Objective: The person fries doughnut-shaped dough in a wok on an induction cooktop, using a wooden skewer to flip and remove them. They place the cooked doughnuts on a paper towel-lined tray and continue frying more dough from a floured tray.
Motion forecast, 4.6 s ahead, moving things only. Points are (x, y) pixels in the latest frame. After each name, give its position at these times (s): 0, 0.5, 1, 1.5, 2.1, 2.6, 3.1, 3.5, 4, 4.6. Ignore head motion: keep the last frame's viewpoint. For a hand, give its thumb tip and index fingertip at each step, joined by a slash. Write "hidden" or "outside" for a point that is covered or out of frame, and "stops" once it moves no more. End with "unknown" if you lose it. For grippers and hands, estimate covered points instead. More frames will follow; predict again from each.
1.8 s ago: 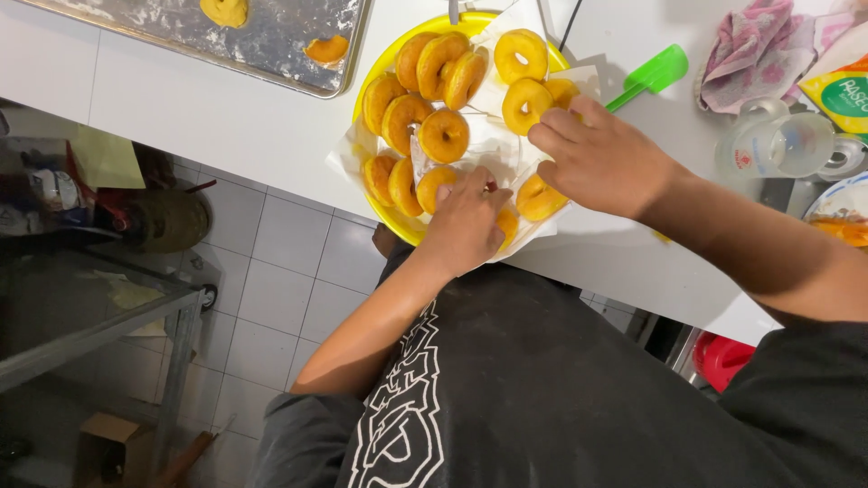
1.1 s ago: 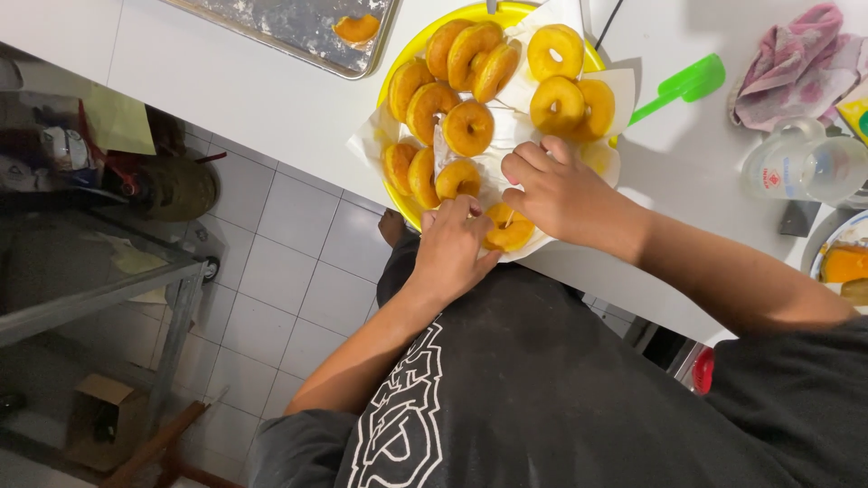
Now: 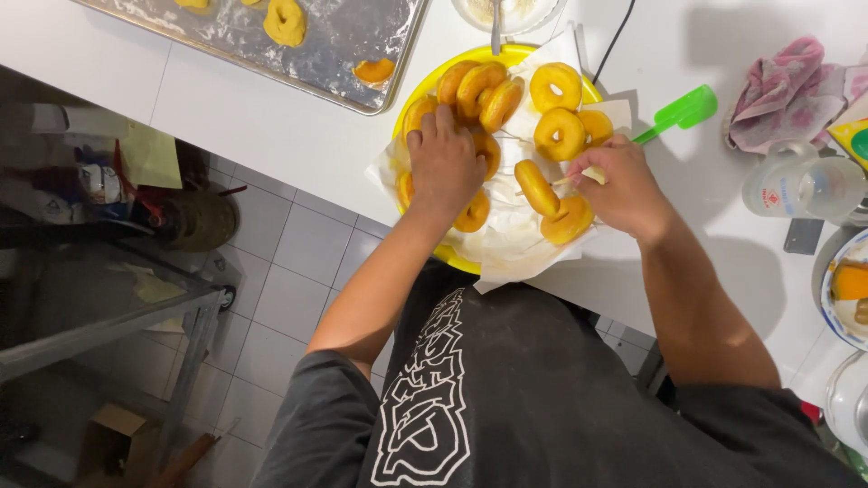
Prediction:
fried doughnut: (537, 187) (510, 156) (501, 158) (498, 159) hidden hidden hidden hidden hidden hidden
wooden skewer: (567, 179) (530, 158) (515, 160) (432, 135) (257, 81) outside outside outside outside outside
left hand: (478, 161)/(458, 148) (462, 157)/(453, 143) (460, 161)/(450, 145) (350, 204)/(338, 191) (230, 331)/(241, 341) (86, 349)/(74, 314) outside outside outside outside
right hand: (574, 175)/(573, 177) (544, 159)/(546, 158) (533, 160)/(534, 163) (575, 159)/(580, 157) (282, 110)/(279, 101) outside outside outside outside outside

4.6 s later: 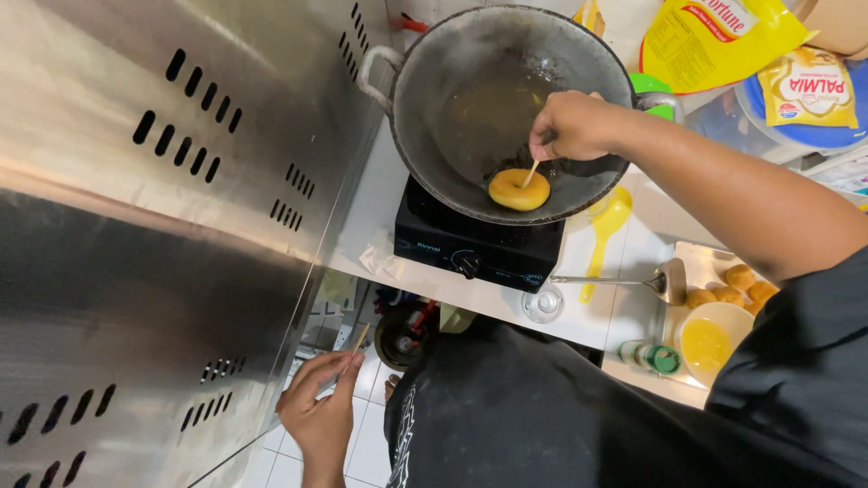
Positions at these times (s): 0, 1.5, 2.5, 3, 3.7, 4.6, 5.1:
fried doughnut: (518, 188) (510, 146) (513, 149) (526, 145) (528, 158) (582, 221) outside
wooden skewer: (532, 171) (539, 127) (537, 135) (550, 131) (551, 144) (618, 212) outside
wooden skewer: (359, 340) (361, 314) (368, 320) (373, 315) (381, 358) (345, 471) outside
left hand: (363, 361)/(354, 357) (350, 330)/(343, 322) (358, 334)/(353, 326) (362, 330)/(356, 320) (367, 368)/(363, 365) (332, 477)/(332, 470) outside
right hand: (538, 155)/(540, 160) (546, 124)/(543, 121) (545, 133)/(541, 132) (555, 125)/(557, 127) (568, 142)/(563, 141) (632, 226)/(637, 220) outside

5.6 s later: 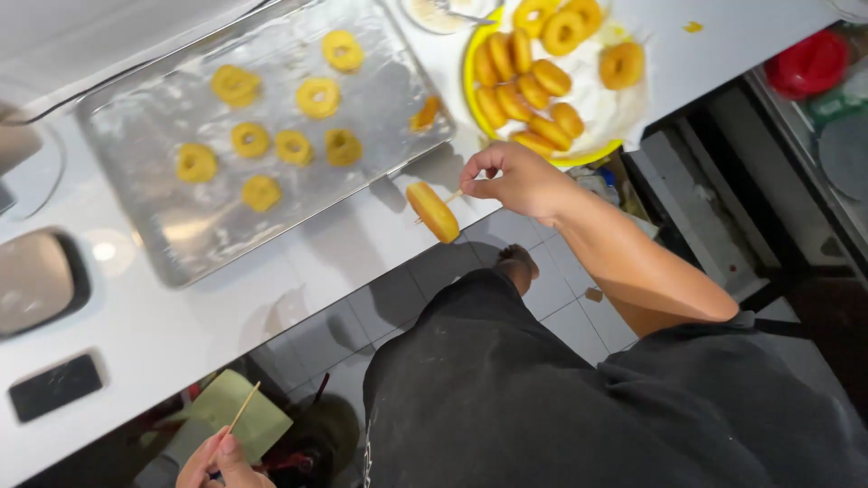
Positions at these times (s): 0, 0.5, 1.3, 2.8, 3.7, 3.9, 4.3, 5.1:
fried doughnut: (433, 211) (685, 40) (698, 43) (646, 175) hidden hidden hidden hidden
wooden skewer: (454, 195) (626, 75) (619, 92) (383, 429) outside outside outside hidden
wooden skewer: (243, 409) (508, 247) (578, 266) (378, 446) outside outside outside hidden
raw dough ring: (250, 140) (250, 140) (250, 140) (250, 140) (242, 146) (242, 147) (245, 151) (124, 183)
left hand: (224, 436)/(219, 448) (502, 260)/(498, 266) (579, 281)/(578, 285) (394, 423)/(403, 424) outside outside outside outside
right hand: (462, 187)/(460, 189) (625, 66)/(624, 70) (610, 72)/(607, 82) (395, 424)/(389, 416) (235, 125)/(210, 127) (235, 129)/(230, 137) (249, 145)/(233, 141) (119, 178)/(119, 174)

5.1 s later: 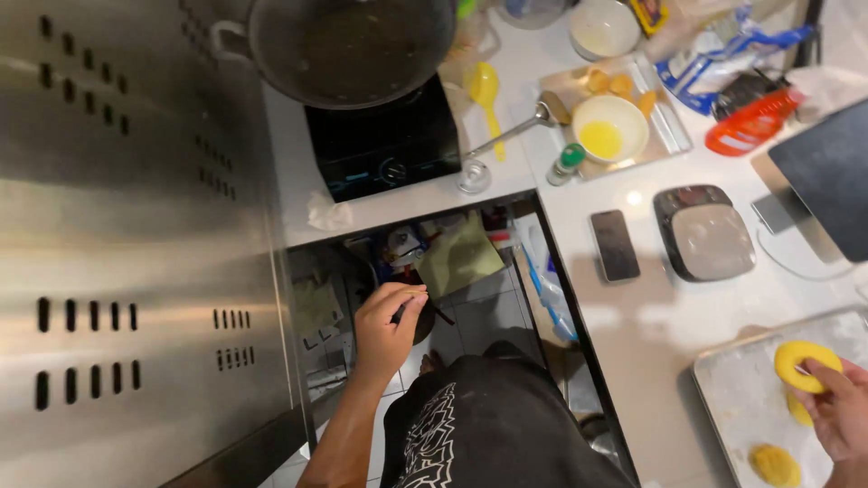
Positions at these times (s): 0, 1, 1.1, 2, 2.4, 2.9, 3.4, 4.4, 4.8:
wooden skewer: hidden hidden hidden hidden hidden (406, 286) (551, 310) (557, 336) (483, 302)
wooden skewer: hidden hidden hidden hidden hidden (400, 283) (547, 305) (551, 334) (477, 299)
raw dough ring: (807, 366) (349, 29) (345, 35) (337, 24) stops
raw dough ring: (799, 391) (799, 391) (799, 391) (799, 391) (799, 391) (799, 391) (799, 391) (795, 398) (828, 373)
left hand: (422, 296)/(427, 290) (336, 285)/(331, 280) (336, 286)/(330, 280) (335, 280)/(330, 274) (346, 279)/(345, 272) (413, 284)/(412, 288) (560, 310)/(553, 307) (562, 338)/(560, 331) (492, 304)/(493, 300)
right hand: (810, 360)/(811, 357) (349, 37)/(346, 30) (347, 45)/(342, 36) (343, 4)/outside outside outside (859, 435)/(853, 416) (796, 400)/(791, 388) (835, 383)/(836, 363)

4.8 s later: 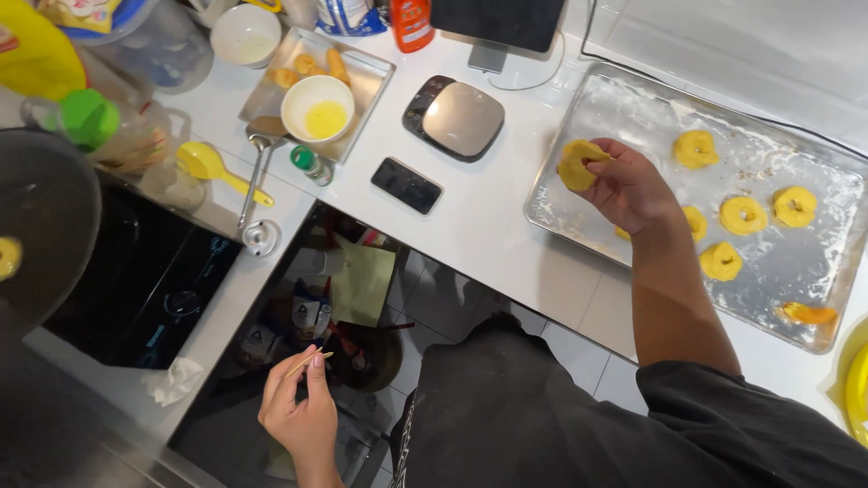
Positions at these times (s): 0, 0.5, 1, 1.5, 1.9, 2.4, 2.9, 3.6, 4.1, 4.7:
wooden skewer: (309, 361) hidden hidden hidden hidden hidden hidden hidden (279, 313) (143, 207)
raw dough ring: (580, 164) (344, 177) (11, 192) (31, 218) (21, 208) stops
left hand: (317, 355)/(318, 350) (253, 402)/(252, 393) (199, 429)/(190, 426) (205, 449)/(195, 449) (204, 449)/(190, 451) (206, 433)/(198, 428) (324, 397)/(326, 386) (342, 341)/(340, 332) (275, 333)/(269, 325) (140, 388)/(135, 388)
right hand: (591, 166)/(585, 149) (344, 175)/(337, 157) (19, 190)/(17, 186) (47, 218)/(42, 219) (6, 182)/outside unknown

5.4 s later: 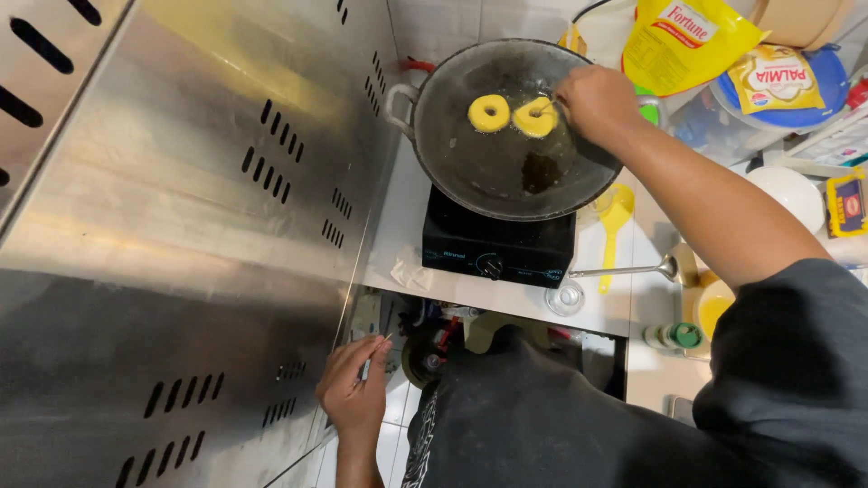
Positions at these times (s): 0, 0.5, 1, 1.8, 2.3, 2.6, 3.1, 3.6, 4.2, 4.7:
wooden skewer: (548, 106) (550, 106) (554, 159) (598, 419) outside outside outside outside (551, 475) (465, 425)
wooden skewer: (384, 340) (384, 338) (459, 362) (598, 409) outside outside outside outside (552, 466) (459, 427)
raw dough ring: (534, 118) (538, 126) (540, 147) stops
raw dough ring: hidden hidden hidden outside outside outside outside outside outside (795, 479)
left hand: (389, 347)/(383, 341) (389, 346)/(384, 340) (426, 334)/(425, 329) (604, 425)/(596, 430) outside outside outside outside (558, 478)/(551, 475) (465, 432)/(468, 428)
right hand: (570, 95)/(569, 105) (566, 95)/(570, 99) (580, 170)/(581, 166) (617, 453)/(619, 438) outside outside outside outside outside (803, 476)/(802, 458)

